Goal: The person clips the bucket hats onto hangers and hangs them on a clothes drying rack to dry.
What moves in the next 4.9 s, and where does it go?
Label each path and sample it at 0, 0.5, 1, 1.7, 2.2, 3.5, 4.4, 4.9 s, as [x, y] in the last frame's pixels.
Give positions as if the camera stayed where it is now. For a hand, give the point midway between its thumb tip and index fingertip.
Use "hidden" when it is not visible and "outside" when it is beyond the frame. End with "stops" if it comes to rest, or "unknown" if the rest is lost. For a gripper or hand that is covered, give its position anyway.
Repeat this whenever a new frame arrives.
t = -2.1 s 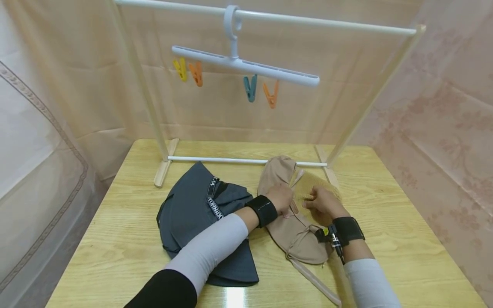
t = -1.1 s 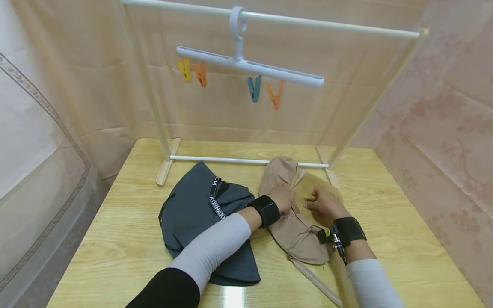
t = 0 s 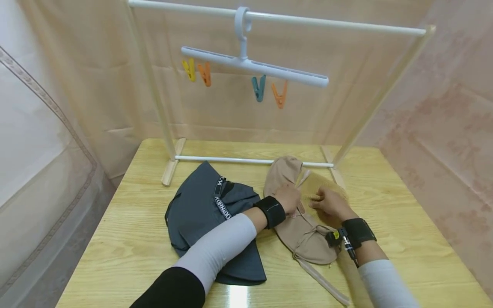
right hand: [314, 201] [324, 191] [346, 203] [345, 209] [342, 203] [343, 186] [330, 185] [314, 194]

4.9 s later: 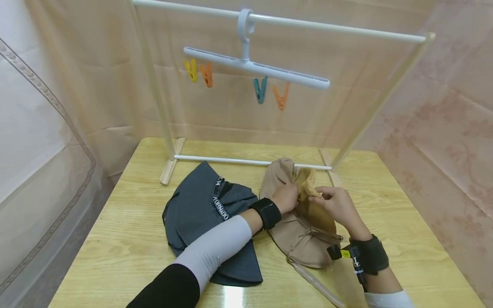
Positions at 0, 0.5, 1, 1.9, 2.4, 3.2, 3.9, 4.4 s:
beige bucket hat with woven crown: [300, 213] [301, 213] [301, 213] [301, 213] [303, 213] [307, 208] [305, 202] [308, 192]
right hand: [312, 196] [319, 196] [332, 204] [333, 200] [333, 191] [334, 183] [334, 174] [327, 163]

